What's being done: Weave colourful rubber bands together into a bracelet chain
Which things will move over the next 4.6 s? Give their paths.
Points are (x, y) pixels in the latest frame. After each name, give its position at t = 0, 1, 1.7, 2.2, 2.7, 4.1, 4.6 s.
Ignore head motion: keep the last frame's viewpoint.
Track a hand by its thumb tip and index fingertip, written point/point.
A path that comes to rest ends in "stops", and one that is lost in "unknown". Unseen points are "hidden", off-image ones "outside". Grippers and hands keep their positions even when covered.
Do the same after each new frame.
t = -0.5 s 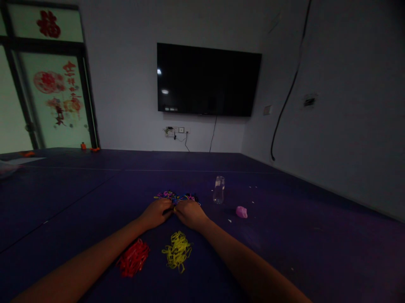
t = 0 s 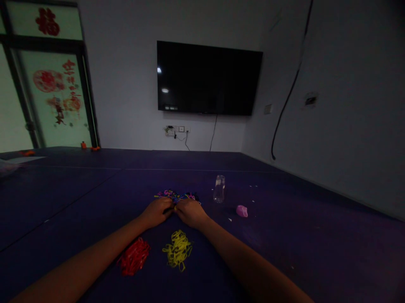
left hand: (173, 211)/(174, 213) (173, 211)/(173, 214) (173, 211)/(174, 214) (172, 211)/(174, 214) (172, 210)/(173, 214) (156, 200)/(163, 197) (162, 202)/(169, 202)

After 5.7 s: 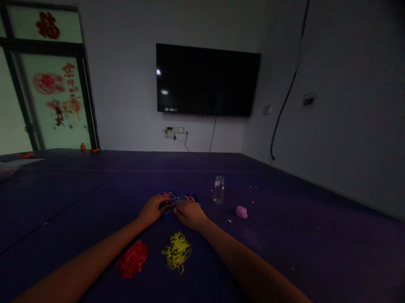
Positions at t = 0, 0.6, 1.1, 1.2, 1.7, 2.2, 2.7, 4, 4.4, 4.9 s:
left hand: (168, 207)/(172, 202) (162, 204)/(169, 202) (167, 207)/(171, 207) (167, 206)/(170, 208) (164, 205)/(168, 208) (165, 204)/(167, 209) (171, 204)/(168, 209) (171, 205)/(172, 210) stops

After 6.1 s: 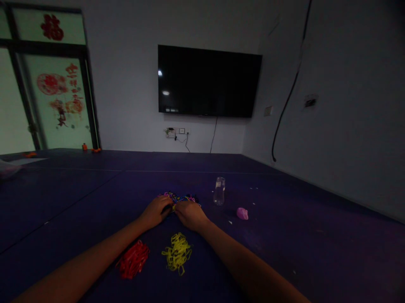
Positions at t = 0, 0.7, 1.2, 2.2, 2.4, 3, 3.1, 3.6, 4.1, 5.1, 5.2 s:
left hand: (171, 210)/(174, 209) (171, 210)/(175, 208) (161, 200)/(163, 200) (160, 204)/(163, 207) (160, 203)/(162, 207) (169, 203)/(171, 206) (170, 204)/(172, 207) (171, 206)/(175, 207) (171, 206)/(174, 208) (170, 209)/(172, 212) (170, 209)/(172, 212)

